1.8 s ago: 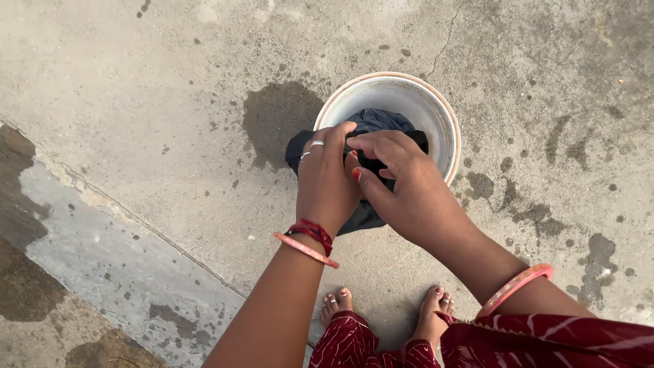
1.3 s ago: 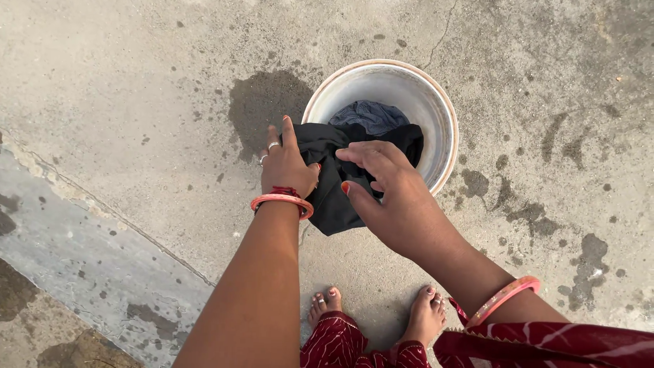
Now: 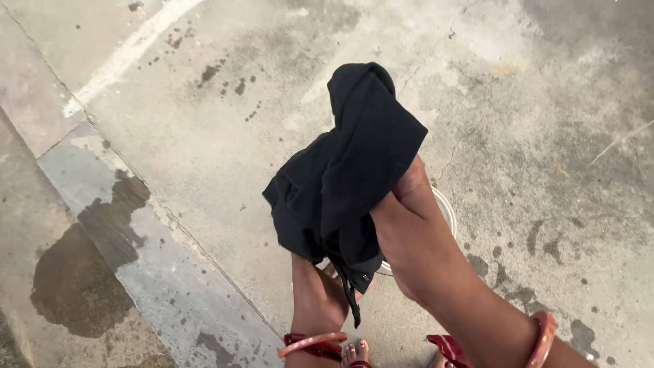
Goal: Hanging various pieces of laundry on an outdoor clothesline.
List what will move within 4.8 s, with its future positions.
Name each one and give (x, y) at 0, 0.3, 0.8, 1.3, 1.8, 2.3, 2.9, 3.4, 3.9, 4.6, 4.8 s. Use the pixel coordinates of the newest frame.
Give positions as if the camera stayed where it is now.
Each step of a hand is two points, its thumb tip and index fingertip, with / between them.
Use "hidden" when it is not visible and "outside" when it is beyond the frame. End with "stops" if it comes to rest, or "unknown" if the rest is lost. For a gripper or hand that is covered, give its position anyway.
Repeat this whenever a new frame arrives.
black trousers: (342, 174) (299, 165) (131, 214) outside (46, 225) (107, 78) (63, 184) outside (41, 224) (75, 160) outside
left hand: (294, 235)/(313, 241) (190, 230)/(257, 206) outside outside unknown
right hand: (363, 173)/(362, 131) (350, 134)/(328, 88) (253, 88)/(259, 62) (203, 106)/(180, 51) outside outside (85, 53)/outside outside (131, 139)/(113, 77) outside outside

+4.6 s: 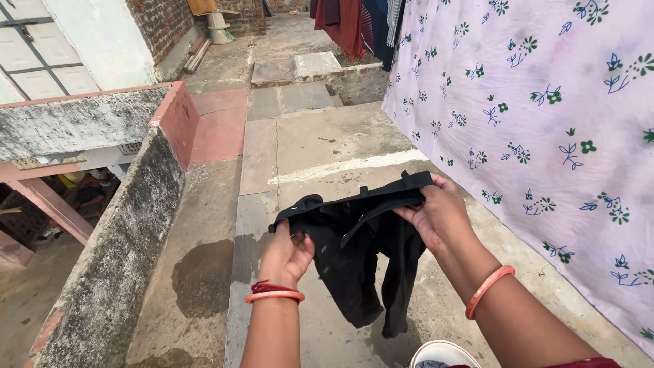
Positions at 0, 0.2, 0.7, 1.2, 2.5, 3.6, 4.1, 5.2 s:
black trousers: (358, 240) (360, 227) (363, 232) (352, 248) (349, 252) (369, 266) (336, 218) (284, 260)
left hand: (285, 220)/(283, 223) (273, 193)/(253, 170) (284, 191)/(260, 179) (273, 214)/(283, 203) (291, 197)/(285, 197) (322, 199)/(325, 202) (182, 124)/(191, 137) (72, 140)/(96, 173)
right hand: (421, 181)/(422, 175) (440, 172)/(443, 155) (442, 179)/(439, 163) (407, 193)/(410, 166) (441, 186)/(445, 188) (441, 178)/(443, 180) (491, 72)/(486, 100) (400, 72)/(404, 91)

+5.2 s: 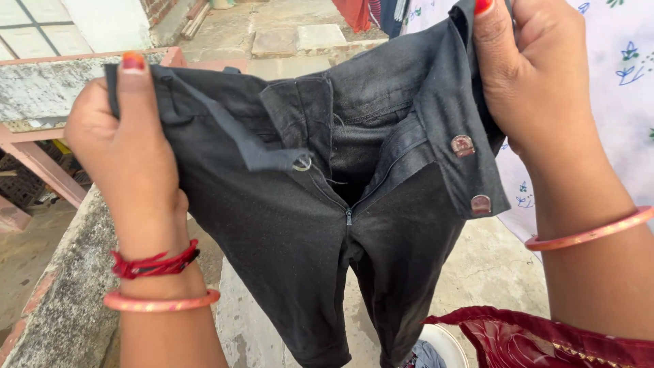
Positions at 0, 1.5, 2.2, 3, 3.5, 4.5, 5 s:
black trousers: (332, 204) (435, 213) (429, 215) (415, 236) (382, 248) (370, 229) (378, 230)
left hand: (129, 63)/(149, 102) (365, 220)/(339, 163) (336, 193)/(288, 202) (348, 196)/(332, 179) (324, 193)/(310, 192) (335, 171)/(329, 163) (342, 182)/(361, 176)
right hand: (481, 5)/(475, 33) (445, 93)/(456, 103) (447, 112)/(461, 125) (422, 163)/(442, 149) (418, 236)/(408, 189) (435, 188)/(416, 190) (436, 184)/(407, 173)

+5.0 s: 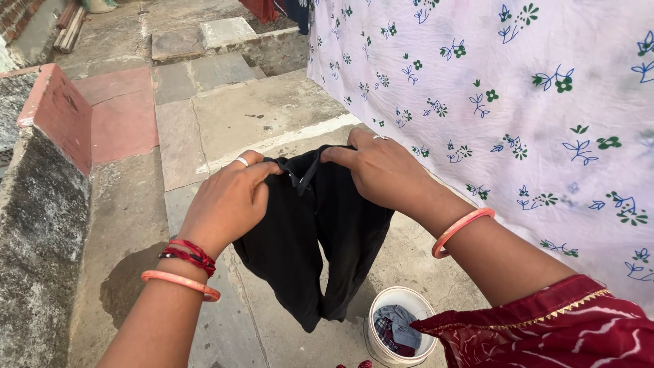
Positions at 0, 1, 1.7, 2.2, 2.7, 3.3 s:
black trousers: (312, 225) (347, 224) (463, 248) outside outside outside
left hand: (259, 185)/(279, 173) (333, 160)/(299, 110) (461, 128)/(409, 99) outside unknown
right hand: (358, 164)/(326, 159) (354, 150)/(383, 128) (539, 148)/(622, 93) outside unknown

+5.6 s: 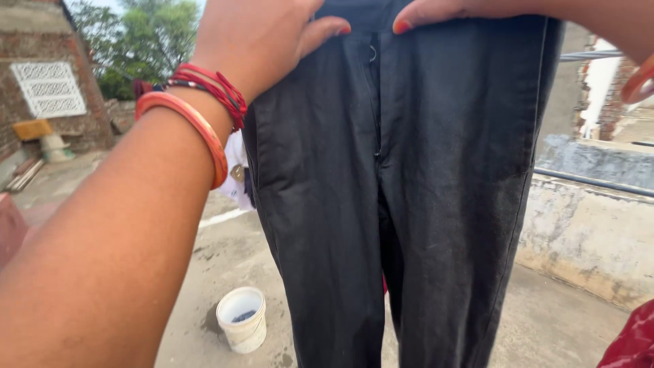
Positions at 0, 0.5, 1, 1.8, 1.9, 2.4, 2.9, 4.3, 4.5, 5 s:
black trousers: (388, 184) (484, 138) (620, 74) outside (649, 174) (616, 198) (569, 198) (628, 176) (619, 164) outside

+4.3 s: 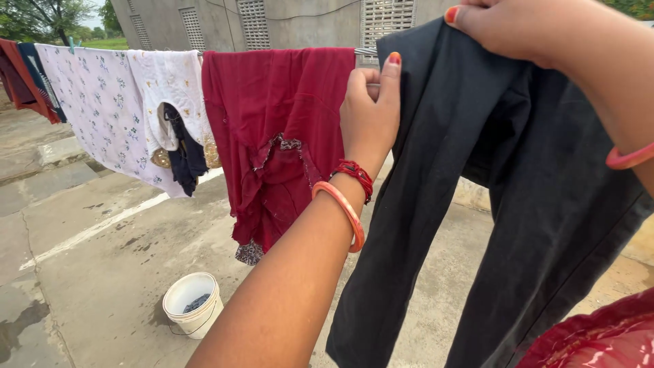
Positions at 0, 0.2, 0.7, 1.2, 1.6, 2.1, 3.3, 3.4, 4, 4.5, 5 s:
black trousers: (496, 164) (490, 153) (511, 178) (522, 181) (531, 184) (522, 198) (525, 219) (523, 222) (500, 220) (474, 210) (411, 230)
left hand: (390, 58)/(375, 73) (383, 33)/(368, 53) (467, 52)/(435, 71) (459, 39)/(439, 79) (461, 43)/(437, 81) (454, 43)/(439, 46) (508, 59)/(483, 91) (508, 57)/(482, 90) (481, 87)/(461, 90) (433, 136)/(423, 85) (381, 284)/(384, 256)
right hand: (449, 14)/(465, 31) (464, 30)/(476, 46) (490, 30)/(481, 30) (559, 72)/(591, 64) (580, 21)/(622, 23) (544, 88)/(585, 87) (583, 74)/(612, 93) (562, 72)/(582, 85) (520, 100)/(569, 117) (486, 86)/(509, 105) (402, 169)/(409, 138)

